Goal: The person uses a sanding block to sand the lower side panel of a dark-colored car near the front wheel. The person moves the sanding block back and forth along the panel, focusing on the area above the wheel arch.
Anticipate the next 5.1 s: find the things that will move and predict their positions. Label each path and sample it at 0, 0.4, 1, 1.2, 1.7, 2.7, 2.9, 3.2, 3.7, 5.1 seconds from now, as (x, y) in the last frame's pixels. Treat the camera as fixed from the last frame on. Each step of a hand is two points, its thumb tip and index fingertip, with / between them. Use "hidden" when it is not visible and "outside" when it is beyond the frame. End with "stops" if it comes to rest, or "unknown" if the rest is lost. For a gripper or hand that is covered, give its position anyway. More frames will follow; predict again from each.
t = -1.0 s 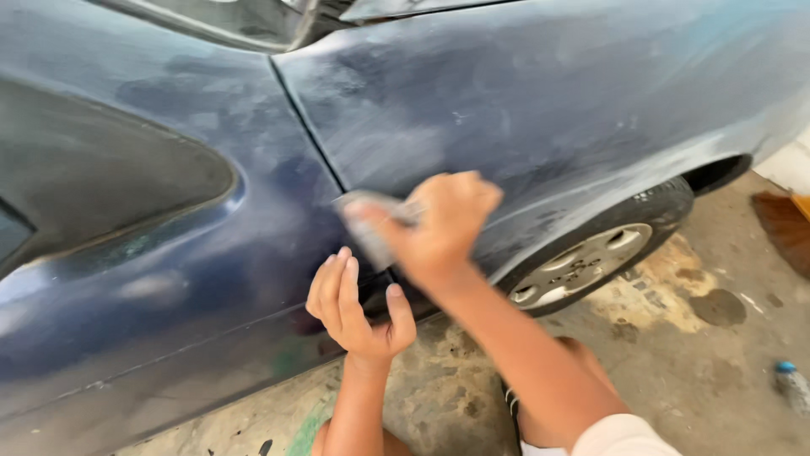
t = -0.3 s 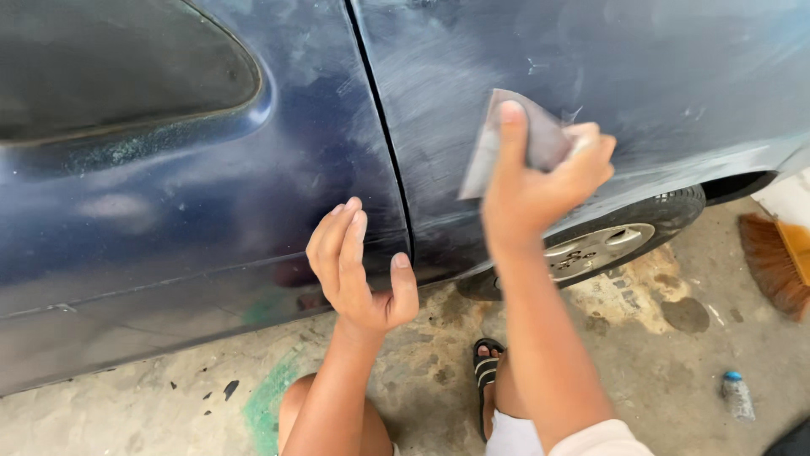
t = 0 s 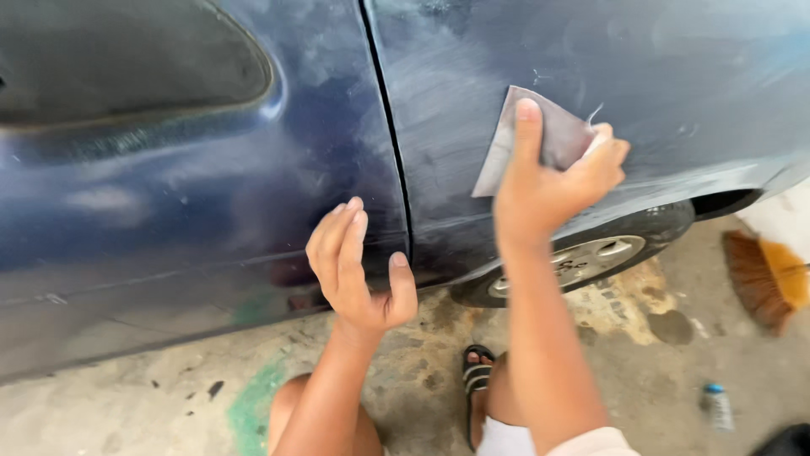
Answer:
gray sandpaper sanding block: (533, 142) (425, 170) (452, 198) (482, 199) (528, 178) (525, 188) (418, 208) (500, 188) (419, 200) (519, 195)
left hand: (392, 255)/(364, 220) (392, 241)/(375, 216) (443, 244)/(443, 205) (490, 236)/(467, 185) (524, 191)/(530, 145) (558, 201)/(541, 155) (461, 218)/(421, 172) (518, 212)/(509, 157) (465, 209)/(429, 160) (544, 213)/(540, 164)
right hand: (531, 105)/(568, 144) (409, 136)/(469, 164) (453, 186)/(484, 204) (502, 186)/(509, 212) (624, 119)/(588, 142) (682, 93)/(618, 118) (706, 87)/(624, 114) (706, 92)/(636, 113) (748, 82)/(629, 116) (680, 74)/(611, 119)

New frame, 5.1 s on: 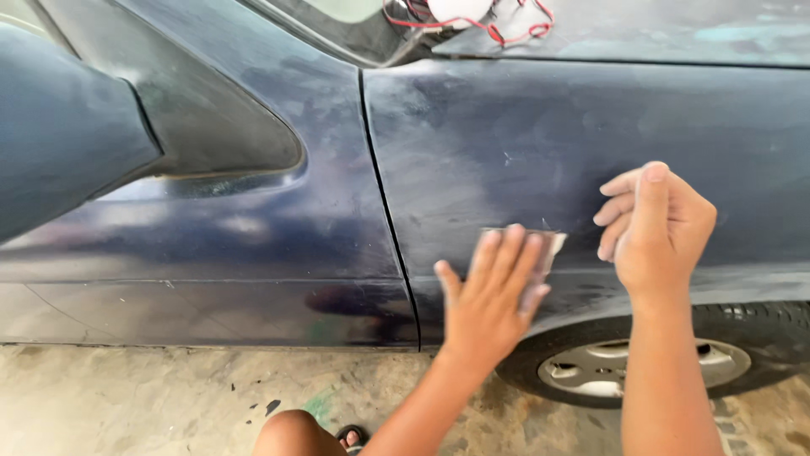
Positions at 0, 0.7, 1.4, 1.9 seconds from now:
gray sandpaper sanding block: (519, 263) (515, 242) (525, 239) (481, 246)
left hand: (549, 286)/(537, 236) (549, 264)/(531, 211) (564, 259)/(546, 207) (508, 272)/(497, 216)
right hand: (658, 161)/(605, 200) (672, 161)/(606, 199) (703, 173)/(608, 201) (733, 187)/(618, 206)

